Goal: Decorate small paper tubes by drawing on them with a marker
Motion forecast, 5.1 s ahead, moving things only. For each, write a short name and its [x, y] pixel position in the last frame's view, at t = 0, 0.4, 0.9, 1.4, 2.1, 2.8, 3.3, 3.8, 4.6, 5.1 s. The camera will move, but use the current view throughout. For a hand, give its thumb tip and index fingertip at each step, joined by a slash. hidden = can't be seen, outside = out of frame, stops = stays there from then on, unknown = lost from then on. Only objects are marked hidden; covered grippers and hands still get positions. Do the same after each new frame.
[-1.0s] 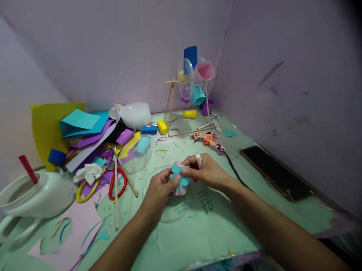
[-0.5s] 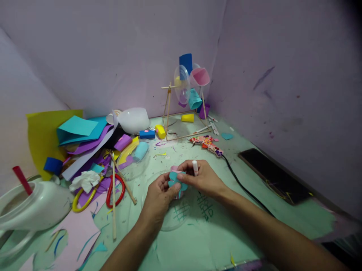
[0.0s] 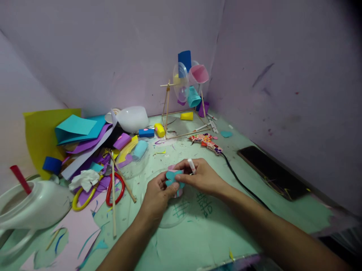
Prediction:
teal paper flower cutout: [174, 179] [173, 178] [175, 178] [175, 179] [177, 183] [174, 184] [174, 183] [173, 181] [180, 185] [181, 185]
white marker with green tip: [192, 166] [197, 161] [192, 164] [194, 164] [195, 166] [195, 165] [196, 168] [212, 159] [205, 158] [199, 168]
left hand: [183, 183]/[180, 175] [183, 181]/[182, 173] [184, 182]/[182, 177] [185, 183]/[182, 177] [180, 177]/[182, 175] [179, 176]/[183, 176] [178, 175]/[180, 173] [177, 174]/[177, 175] [185, 179]/[183, 183] [185, 182]/[183, 183]
right hand: [174, 178]/[169, 172] [182, 171]/[175, 170] [180, 172]/[173, 174] [184, 174]/[172, 174] [178, 177]/[178, 177] [174, 178]/[176, 179] [174, 176]/[172, 171] [226, 122]/[199, 147] [194, 164]/[189, 169] [183, 175]/[182, 178]

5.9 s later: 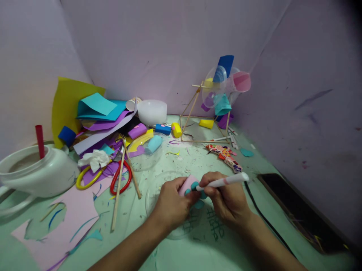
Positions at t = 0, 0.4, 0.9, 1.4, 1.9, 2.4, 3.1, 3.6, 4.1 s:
white marker with green tip: [221, 182] [220, 181] [228, 178] [220, 181] [219, 180] [220, 176] [219, 177] [220, 174] [221, 171]
right hand: [203, 184]/[199, 190] [204, 186]/[198, 189] [211, 181]/[205, 185] [207, 184]/[201, 188] [206, 183]/[201, 187] [206, 179]/[202, 183] [206, 181]/[201, 184] [208, 178]/[203, 182] [210, 174]/[204, 178]

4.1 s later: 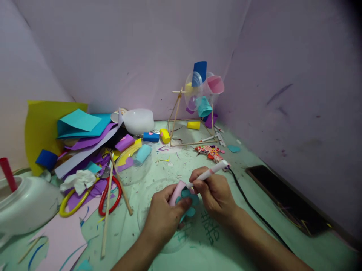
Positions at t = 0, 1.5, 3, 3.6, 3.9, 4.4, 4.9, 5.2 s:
teal paper flower cutout: [187, 202] [186, 199] [184, 198] [184, 198] [183, 197] [183, 197] [182, 195] [180, 194]
white marker with green tip: [205, 175] [207, 172] [206, 170] [205, 170] [204, 170] [204, 170] [206, 168] [208, 166]
left hand: [194, 197]/[191, 191] [194, 191]/[189, 191] [192, 190]/[187, 189] [192, 191]/[187, 188] [192, 190]/[187, 188] [192, 190]/[187, 189] [189, 189]/[185, 188] [188, 188]/[182, 188]
right hand: [194, 180]/[190, 184] [199, 175]/[194, 182] [196, 173]/[192, 179] [198, 172]/[193, 178] [197, 172]/[192, 177] [197, 172]/[193, 177] [199, 170]/[195, 175] [201, 169]/[196, 175]

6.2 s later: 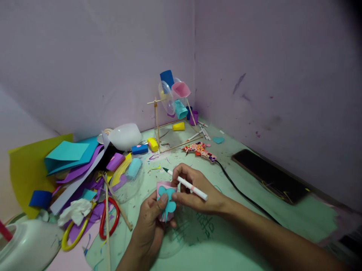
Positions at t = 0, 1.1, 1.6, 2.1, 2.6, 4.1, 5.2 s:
pink paper tube: [166, 199] [172, 204] [168, 206] [168, 204] [164, 201] [168, 198] [164, 197]
teal paper flower cutout: [167, 200] [172, 214] [170, 217] [171, 209] [167, 204] [173, 202] [167, 202]
white marker with green tip: [186, 184] [189, 190] [188, 197] [189, 189] [188, 186] [189, 189] [187, 185]
left hand: [172, 193]/[173, 194] [173, 207]/[168, 207] [170, 212]/[168, 208] [169, 207]/[161, 178] [172, 207]/[171, 189] [172, 200]/[168, 184] [172, 199]/[169, 185]
right hand: [173, 198]/[174, 182] [178, 209]/[177, 198] [176, 214]/[179, 198] [173, 207]/[183, 188] [173, 200]/[181, 185] [170, 197]/[179, 189] [175, 195]/[176, 186]

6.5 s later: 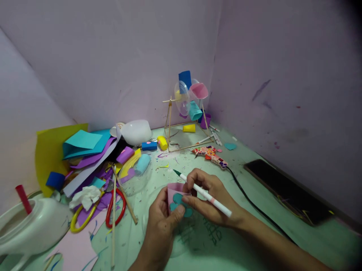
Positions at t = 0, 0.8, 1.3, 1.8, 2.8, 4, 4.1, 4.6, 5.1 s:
white marker with green tip: [203, 193] [202, 191] [202, 192] [202, 195] [201, 192] [215, 177] [214, 177] [211, 178] [210, 179]
left hand: [186, 204]/[182, 186] [184, 205]/[181, 189] [186, 205]/[181, 189] [187, 202]/[183, 190] [188, 200]/[188, 197] [188, 200]/[188, 192] stops
right hand: [184, 199]/[189, 192] [182, 200]/[191, 191] [181, 200]/[190, 193] [180, 200]/[190, 193] [182, 195]/[189, 189] [200, 173]/[196, 188] [199, 174]/[195, 188] stops

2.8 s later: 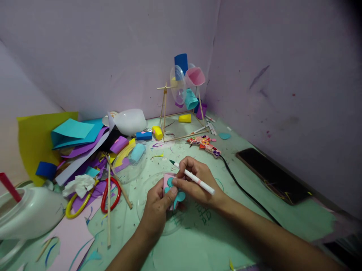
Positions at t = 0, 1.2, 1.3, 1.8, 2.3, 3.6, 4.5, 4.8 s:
white marker with green tip: [193, 178] [207, 162] [206, 163] [203, 164] [202, 165] [209, 161] [209, 165] [208, 165]
right hand: [175, 181]/[181, 176] [192, 160]/[188, 174] [192, 160]/[188, 174] [189, 162]/[187, 175] [189, 162]/[186, 175] [195, 157]/[191, 172] [195, 165]/[198, 173] [196, 165]/[197, 174]

